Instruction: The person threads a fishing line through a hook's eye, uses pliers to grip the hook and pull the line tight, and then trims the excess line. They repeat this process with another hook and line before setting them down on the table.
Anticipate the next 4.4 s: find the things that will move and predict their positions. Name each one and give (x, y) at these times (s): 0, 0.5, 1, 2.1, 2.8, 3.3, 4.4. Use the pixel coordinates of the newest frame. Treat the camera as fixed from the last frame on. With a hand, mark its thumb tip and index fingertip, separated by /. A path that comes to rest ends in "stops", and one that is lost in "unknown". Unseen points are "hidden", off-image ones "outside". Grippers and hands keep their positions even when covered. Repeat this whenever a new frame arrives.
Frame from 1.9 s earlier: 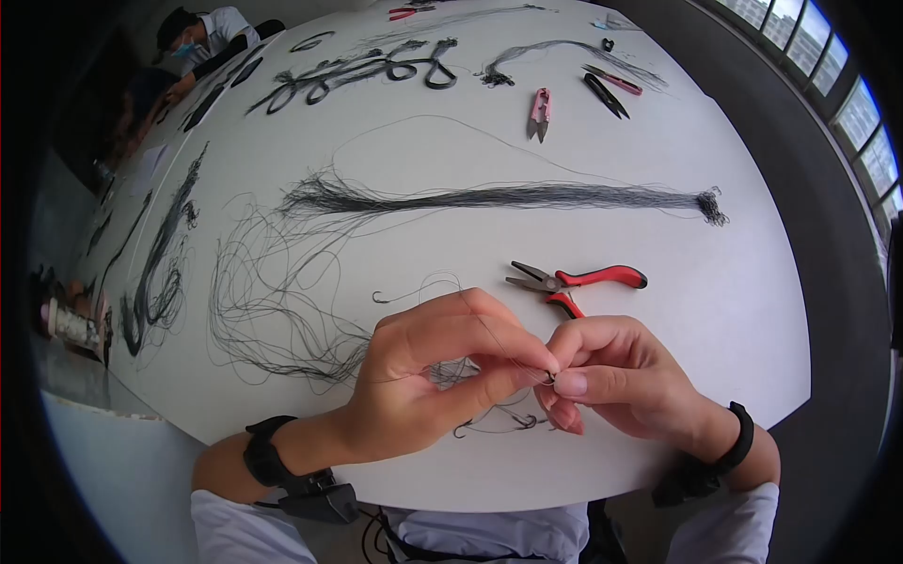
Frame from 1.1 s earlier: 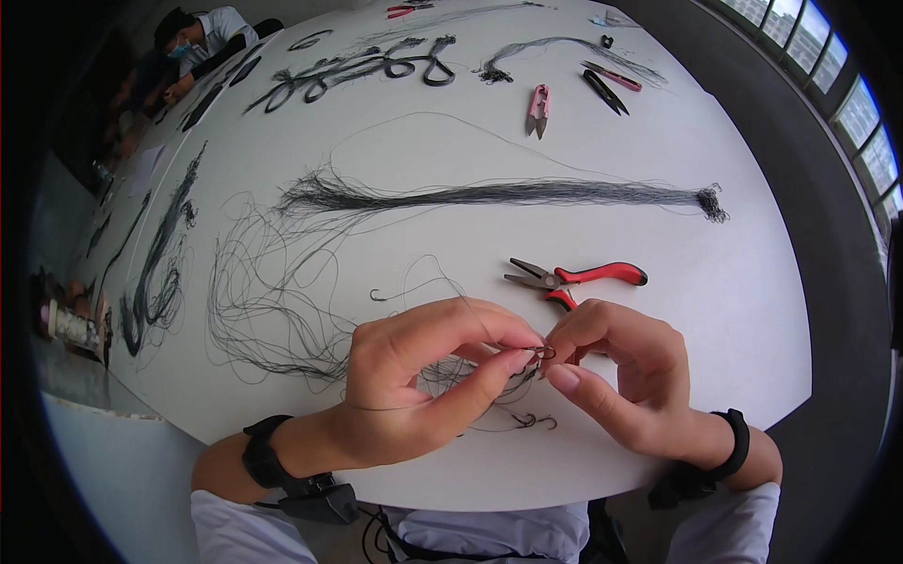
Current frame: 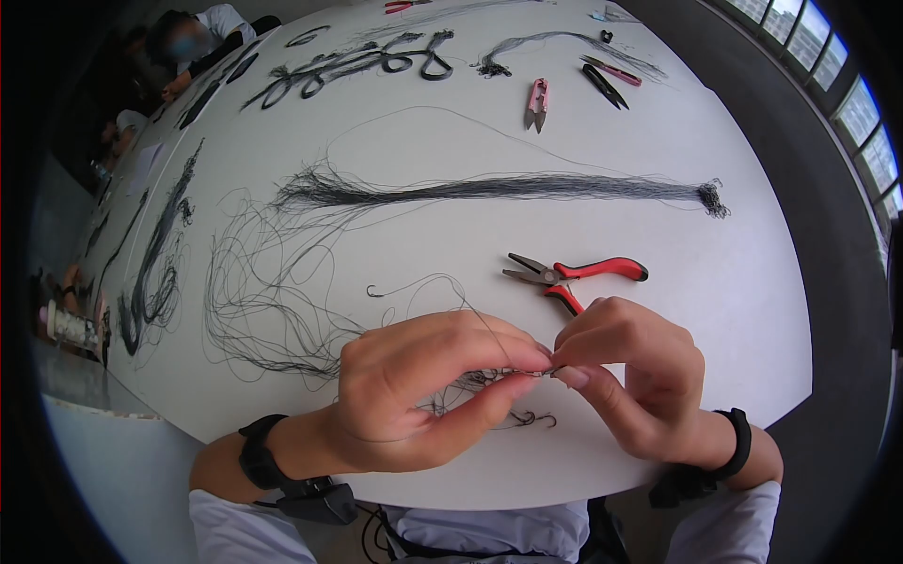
fishing hook with black line: (555, 371) (544, 346) (686, 179) hidden hidden hidden hidden
left hand: (504, 374)/(527, 360) (469, 292)/(489, 293) (289, 151)/(303, 148) (454, 266)/(465, 264) (499, 354)/(491, 343) (494, 339)/(489, 330) (492, 340)/(504, 334)
right hand: (563, 369)/(556, 364) (564, 352)/(564, 348) (685, 180)/(684, 188) (604, 260)/(600, 258) (547, 355)/(543, 343) (537, 361)/(537, 348) (551, 342)/(546, 332)

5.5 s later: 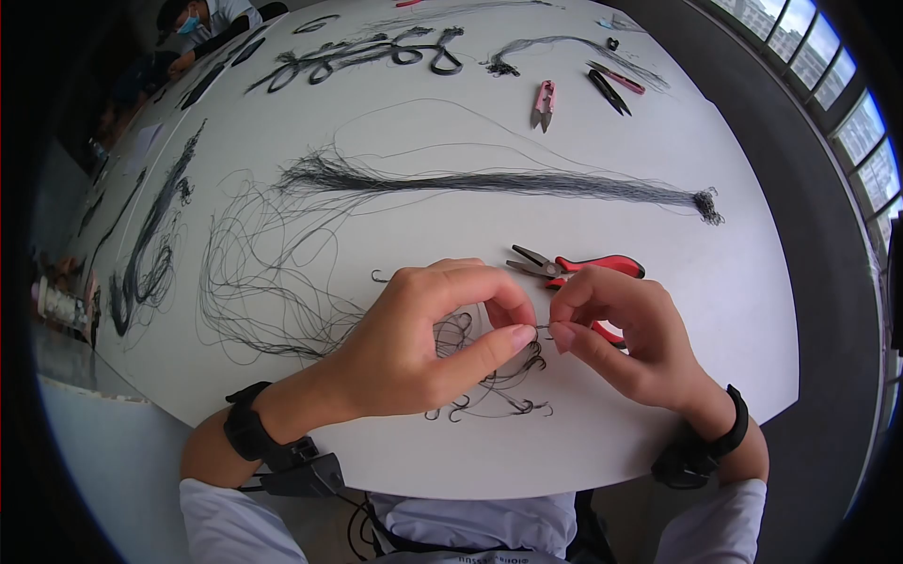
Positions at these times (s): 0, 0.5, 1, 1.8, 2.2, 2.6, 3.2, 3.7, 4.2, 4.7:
red-and-black handled pliers: (562, 271) (562, 271) (562, 271) (562, 271) (562, 271) (562, 271) (575, 262) (578, 272) (580, 282) (575, 282)
fishing hook with black line: (543, 327) (540, 334) (536, 338) (557, 306) (545, 316) (529, 320) (501, 265) stops
left hand: (512, 338)/(514, 335) (518, 341)/(522, 341) (505, 339)/(507, 338) (498, 287)/(501, 281) (510, 327)/(529, 313) (511, 315)/(522, 306) (489, 271)/(501, 274) (489, 266)/(505, 278) (492, 274)/(502, 284) (489, 275)/(500, 283)
right hand: (562, 332)/(561, 328) (560, 335)/(559, 326) (553, 339)/(547, 352) (575, 306)/(581, 343) (573, 317)/(549, 366) (549, 337)/(533, 360) (582, 295)/(597, 280) (585, 300)/(606, 290) (587, 308)/(619, 304) (580, 310)/(606, 304)

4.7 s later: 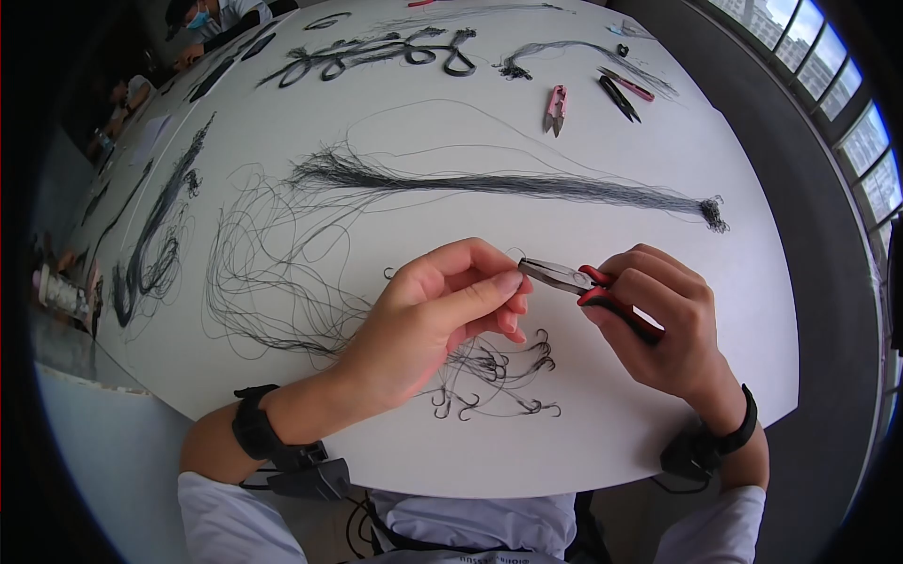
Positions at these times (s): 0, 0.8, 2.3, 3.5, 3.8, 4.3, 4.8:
red-and-black handled pliers: (588, 285) (575, 297) (578, 277) (582, 294) (578, 297) (583, 269) (581, 270)
fishing hook with black line: (519, 268) (510, 262) (509, 250) (513, 266) (509, 264) (514, 252) (561, 311)
left hand: (506, 275)/(516, 284) (503, 271)/(505, 279) (501, 254)/(504, 279) (503, 273)/(507, 277) (501, 272)/(504, 279) (499, 258)/(510, 285) (543, 303)/(556, 343)
right hand: (592, 312)/(617, 307) (576, 322)/(602, 324) (589, 300)/(600, 296) (584, 317)/(606, 317) (578, 318)/(601, 322) (591, 295)/(606, 290) (580, 331)/(577, 318)

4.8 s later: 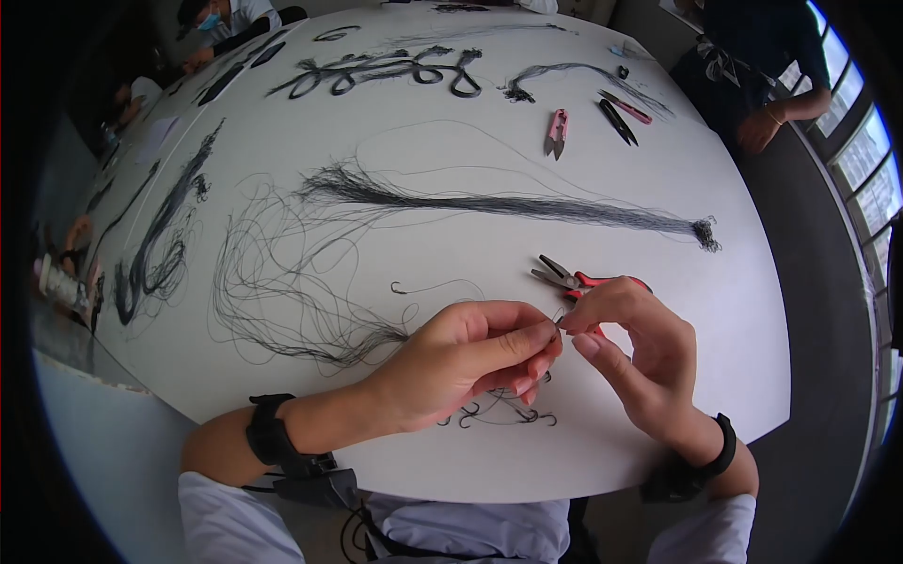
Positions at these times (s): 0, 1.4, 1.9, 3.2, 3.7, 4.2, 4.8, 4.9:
fishing hook with black line: (559, 324) (571, 324) (570, 315) (526, 362) (491, 416) (614, 316) (663, 167) (652, 197)
left hand: (543, 318)/(554, 354) (557, 345)/(546, 395) (537, 309)/(536, 369) (427, 166)/(528, 165) (484, 133)/(542, 122) (577, 234)/(571, 426) (611, 176)/(681, 510) (490, 71)/(728, 393)
right hand: (576, 343)/(574, 332) (590, 325)/(583, 324) (586, 311)/(572, 321) (545, 373)/(540, 368) (536, 426)/(522, 418) (627, 334)/(635, 323) (693, 162)/(676, 185) (652, 190)/(638, 214)

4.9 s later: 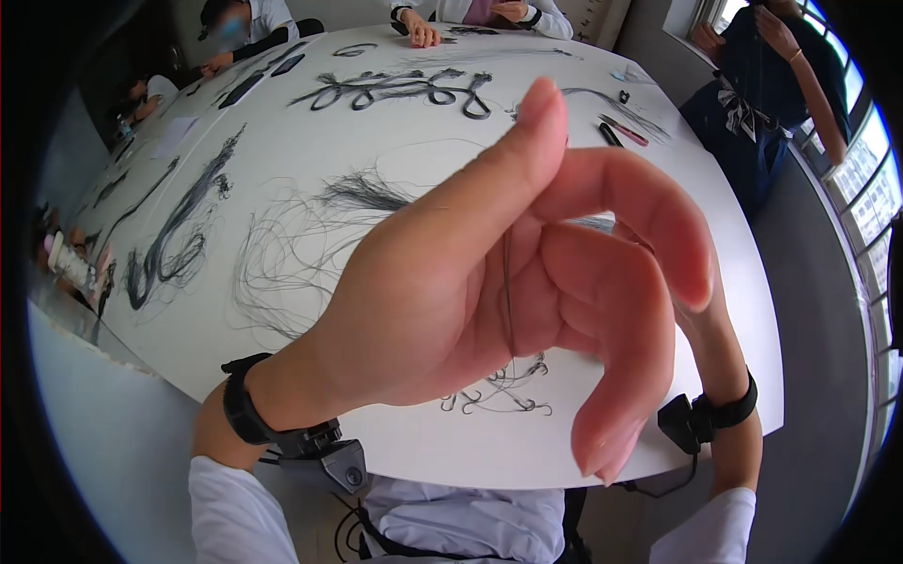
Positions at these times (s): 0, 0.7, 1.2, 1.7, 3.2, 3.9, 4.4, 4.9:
fishing hook with black line: (632, 202) (518, 405) (563, 336) (568, 391) (553, 230) (490, 162) (579, 237) (600, 319)
left hand: (506, 105)/(646, 267) (485, 52)/(592, 103) (545, 127)/(633, 180) (576, 300)/(557, 373) (533, 226)/(551, 281) (482, 164)/(500, 185) (561, 242)/(549, 293) (575, 327)/(580, 370)
right hand: (634, 197)/(622, 218) (554, 413)/(534, 398) (580, 337)/(588, 336) (584, 394)/(592, 376) (585, 299)/(570, 250) (512, 419)/(521, 415) (591, 293)/(586, 261) (608, 319)/(620, 309)

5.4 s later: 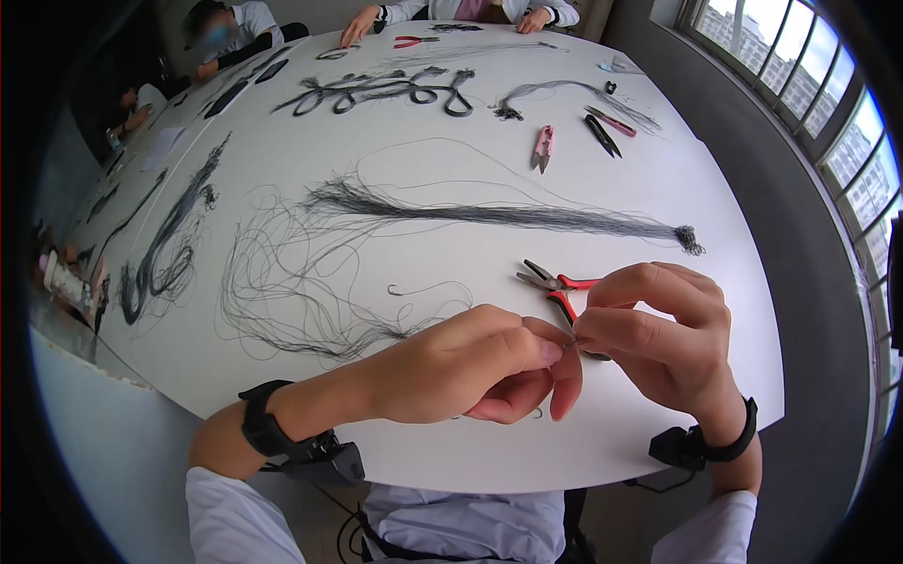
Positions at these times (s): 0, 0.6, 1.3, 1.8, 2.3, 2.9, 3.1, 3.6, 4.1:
fishing hook with black line: (571, 336) (564, 313) (520, 263) (533, 287) (539, 294) (532, 289) (534, 296) (530, 289) (510, 264)
left hand: (542, 357)/(556, 414) (549, 310)/(556, 319) (506, 269)/(508, 273) (521, 293)/(523, 301) (525, 301)/(528, 307) (522, 296)/(522, 304) (524, 299)/(522, 306) (519, 297)/(518, 306) (496, 274)/(504, 281)
right hand: (587, 336)/(587, 325) (586, 312)/(588, 308) (573, 288)/(580, 270) (554, 297)/(542, 285) (547, 297)/(546, 295) (551, 298)/(549, 284) (546, 299)/(545, 293) (549, 311)/(553, 299) (574, 315)/(584, 302)

